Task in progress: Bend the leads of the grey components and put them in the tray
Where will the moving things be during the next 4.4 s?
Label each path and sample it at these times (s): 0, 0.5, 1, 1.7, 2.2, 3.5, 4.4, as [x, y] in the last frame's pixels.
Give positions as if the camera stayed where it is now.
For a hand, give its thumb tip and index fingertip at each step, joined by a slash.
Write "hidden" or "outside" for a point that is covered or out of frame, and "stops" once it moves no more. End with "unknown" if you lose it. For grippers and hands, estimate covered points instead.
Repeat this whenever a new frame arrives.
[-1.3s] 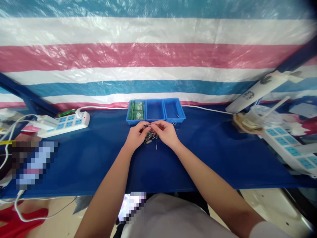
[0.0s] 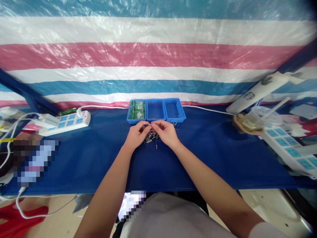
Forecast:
small grey component with wire leads: [150, 124] [150, 124] [150, 124] [159, 113] hidden hidden hidden
right hand: [151, 125]/[151, 124] [150, 125]/[150, 124] [151, 125]/[150, 125] [159, 116]/[157, 110] [160, 117]/[158, 116] [158, 120]/[156, 118] [158, 120]/[156, 117]

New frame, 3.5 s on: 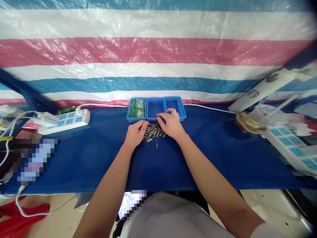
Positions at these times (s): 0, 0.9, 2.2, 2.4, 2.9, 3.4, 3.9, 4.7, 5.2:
right hand: [158, 118]/[156, 116] [158, 118]/[157, 116] [152, 130]/[151, 131] [152, 130]/[151, 131] [154, 129]/[152, 130] [154, 130]/[152, 130] [153, 131]/[151, 132] [150, 136]/[148, 133] [152, 138]/[149, 136]

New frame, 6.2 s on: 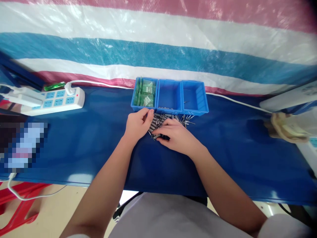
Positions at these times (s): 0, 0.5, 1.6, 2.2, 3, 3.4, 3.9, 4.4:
small grey component with wire leads: [156, 136] [156, 137] [159, 128] [161, 119] stops
left hand: [153, 111]/[152, 117] [152, 111]/[151, 117] [152, 114]/[153, 117] [155, 117]/[156, 115] [157, 119]/[159, 115] stops
right hand: [159, 138]/[153, 135] [160, 138]/[153, 136] [162, 129]/[157, 128] [164, 122]/[164, 116] [164, 122]/[165, 116] [165, 122]/[166, 115] [166, 119]/[167, 115] [163, 121]/[163, 115]

